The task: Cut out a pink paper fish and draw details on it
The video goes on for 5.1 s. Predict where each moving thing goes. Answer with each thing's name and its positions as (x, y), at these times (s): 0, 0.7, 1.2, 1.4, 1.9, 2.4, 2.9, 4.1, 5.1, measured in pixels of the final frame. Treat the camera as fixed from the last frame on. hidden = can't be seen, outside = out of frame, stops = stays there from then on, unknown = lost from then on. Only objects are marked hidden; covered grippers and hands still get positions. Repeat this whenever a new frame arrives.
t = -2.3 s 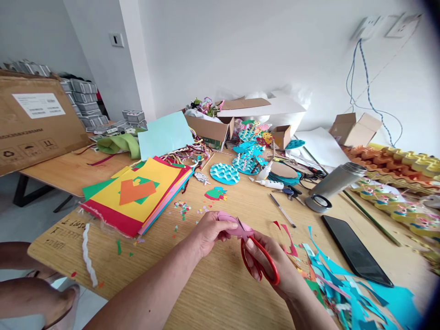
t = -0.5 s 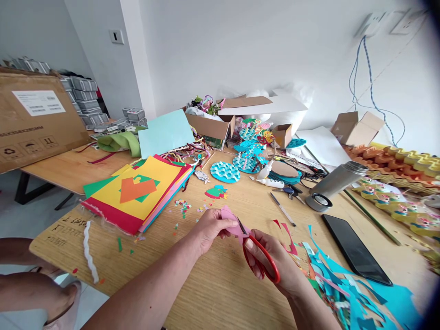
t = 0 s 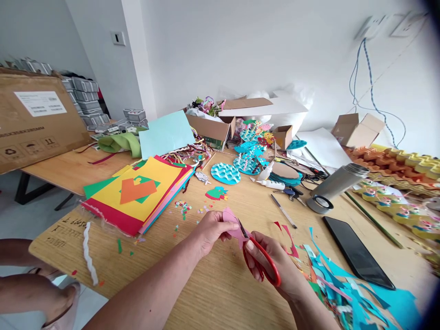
pink paper fish: (234, 227) (235, 227) (234, 227) (235, 227) (233, 230) (234, 233) (233, 236) stops

